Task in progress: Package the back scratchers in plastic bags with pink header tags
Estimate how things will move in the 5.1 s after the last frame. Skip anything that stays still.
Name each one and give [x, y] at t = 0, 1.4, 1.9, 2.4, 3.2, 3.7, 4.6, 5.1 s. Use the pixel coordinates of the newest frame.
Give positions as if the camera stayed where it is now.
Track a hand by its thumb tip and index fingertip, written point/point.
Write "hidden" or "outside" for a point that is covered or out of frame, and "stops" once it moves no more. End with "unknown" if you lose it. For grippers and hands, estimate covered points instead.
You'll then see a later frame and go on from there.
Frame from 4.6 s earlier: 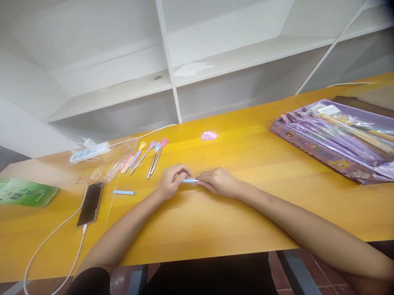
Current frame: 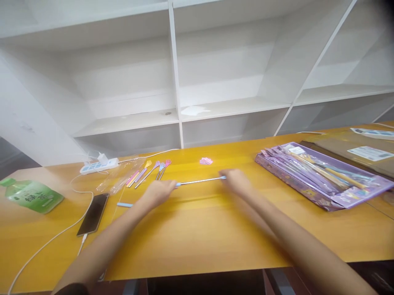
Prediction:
blue telescopic back scratcher: [200, 181] [205, 182] [205, 185] [198, 179] [194, 178] [205, 186] [206, 188] [208, 187]
clear plastic bag: hidden hidden hidden hidden hidden [120, 176] [140, 173] [186, 173]
left hand: [174, 188]/[171, 189] [139, 190]/[137, 192] [140, 191]/[139, 194] [179, 185]/[178, 184] [192, 186]/[193, 188] [138, 163]/[133, 164] [148, 165]/[150, 158] [193, 184]/[185, 157]

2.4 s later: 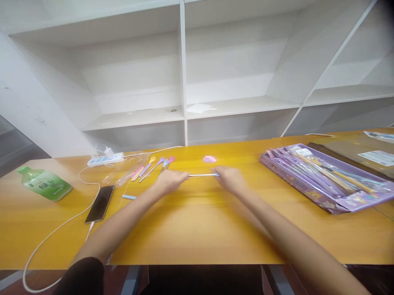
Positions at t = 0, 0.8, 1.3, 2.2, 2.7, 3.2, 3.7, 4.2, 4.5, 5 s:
blue telescopic back scratcher: [201, 175] [198, 175] [208, 182] [209, 184] [211, 184] [211, 183] [217, 181] [213, 183] stops
clear plastic bag: hidden hidden [125, 169] [145, 168] [190, 169] [195, 176] [193, 170] [173, 172] [186, 177] [175, 166]
left hand: [182, 180]/[182, 180] [195, 182]/[196, 185] [143, 158]/[138, 159] [153, 160]/[154, 154] [197, 179]/[189, 154] [202, 190]/[197, 164] [200, 193]/[201, 182] [192, 189]/[195, 169] [195, 185]/[196, 173] [182, 168]/[180, 160]
right hand: [218, 171]/[219, 176] [203, 176]/[201, 176] [208, 173]/[208, 181] [208, 173]/[210, 184] [201, 180]/[200, 177] [200, 182]/[201, 182] [208, 174]/[208, 180] [202, 178]/[206, 183] [200, 180]/[205, 184] [208, 175]/[205, 182]

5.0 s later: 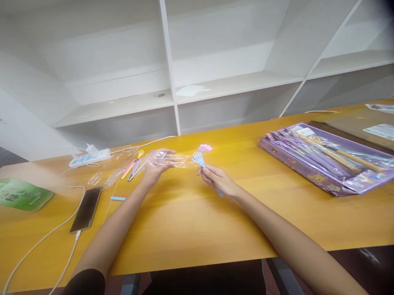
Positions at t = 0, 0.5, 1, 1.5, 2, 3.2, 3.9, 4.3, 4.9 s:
blue telescopic back scratcher: [208, 175] [203, 176] [202, 180] [199, 180] [182, 168] [182, 166] [185, 169] [186, 167] [180, 165]
clear plastic bag: [165, 161] [174, 165] [173, 166] [177, 164] [162, 154] [178, 162] [182, 167] [183, 165] [178, 163]
left hand: [173, 163]/[170, 153] [175, 169]/[174, 155] [181, 172]/[181, 162] [198, 183]/[194, 176] [174, 161]/[169, 158] [197, 182]/[191, 174] [206, 192]/[199, 185] [199, 184]/[198, 184] [188, 172]/[188, 173]
right hand: [203, 168]/[200, 176] [201, 177]/[200, 189] [201, 182]/[200, 194] [203, 189]/[193, 165] [197, 186]/[192, 175] [196, 183]/[192, 181] [195, 180]/[197, 177] [197, 181]/[197, 181] [201, 184]/[198, 185]

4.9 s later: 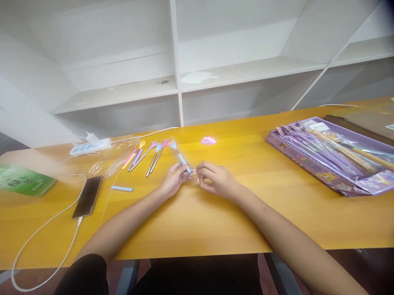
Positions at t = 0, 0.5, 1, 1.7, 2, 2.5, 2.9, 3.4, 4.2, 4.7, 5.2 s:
blue telescopic back scratcher: [181, 157] [178, 152] [184, 155] [182, 155] [181, 155] [189, 156] [186, 153] [184, 152] [187, 155] [198, 181] [194, 196]
clear plastic bag: [179, 155] [176, 147] [181, 149] [179, 150] [178, 150] [189, 151] [184, 148] [181, 145] [185, 147] [196, 176] [193, 191]
left hand: [189, 165]/[189, 166] [190, 165]/[189, 164] [195, 172]/[196, 170] [198, 175]/[196, 171] [197, 173]/[196, 169] [198, 176]/[200, 177] [195, 171]/[198, 169] [194, 170]/[194, 168] [193, 173]/[194, 174] [196, 176]/[195, 176] [186, 164]/[185, 157]
right hand: [202, 177]/[199, 178] [198, 178]/[195, 177] [198, 171]/[200, 173] [198, 168]/[202, 164] [204, 162]/[203, 165] [201, 166]/[202, 171] [199, 171]/[199, 169] [198, 167]/[201, 168] [196, 172]/[198, 174] [195, 172]/[197, 174] [191, 189]/[193, 187]

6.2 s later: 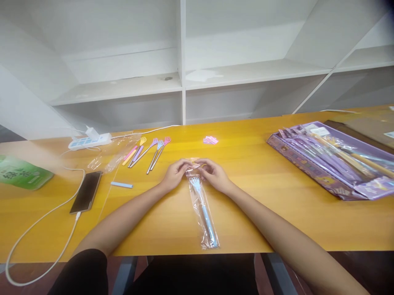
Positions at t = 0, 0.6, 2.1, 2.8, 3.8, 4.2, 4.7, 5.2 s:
pink header tag: hidden [210, 140] [203, 160] [197, 169] stops
left hand: [190, 165]/[192, 165] [191, 166]/[192, 160] [180, 157]/[197, 162] [182, 158]/[197, 164] [184, 161]/[201, 164] [183, 159]/[200, 161] [188, 162]/[196, 154] [197, 172]/[196, 168]
right hand: [198, 169]/[196, 164] [213, 139]/[217, 138] [206, 159]/[208, 160] [202, 166]/[198, 166] [202, 170]/[198, 170] [203, 172]/[196, 170] [200, 169]/[200, 161] [201, 168]/[199, 168]

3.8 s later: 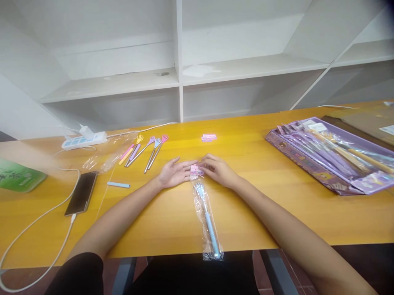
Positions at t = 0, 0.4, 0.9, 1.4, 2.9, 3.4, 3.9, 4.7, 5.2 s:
blue telescopic back scratcher: [207, 219] [207, 219] [204, 211] [203, 210] [205, 216] [211, 207] [211, 213] [223, 175] [340, 139]
clear plastic bag: [206, 215] [206, 215] [202, 208] [200, 207] [203, 212] [209, 204] [209, 211] [216, 170] [331, 134]
pink header tag: [196, 170] [195, 172] [194, 170] [195, 170] [194, 170] [194, 167] [194, 173] [197, 160] [307, 119]
left hand: [181, 159]/[199, 162] [180, 157]/[198, 160] [186, 161]/[194, 152] [195, 170]/[194, 166] [198, 174]/[191, 166] [196, 171]/[191, 166] [195, 170]/[192, 171] [187, 160]/[186, 163] [191, 169]/[193, 173]
right hand: [200, 168]/[196, 168] [201, 170]/[194, 168] [198, 168]/[198, 159] [200, 166]/[198, 166] [194, 172]/[197, 171] [199, 170]/[199, 166] [194, 173]/[199, 173] [224, 178]/[219, 168] [327, 140]/[335, 135]

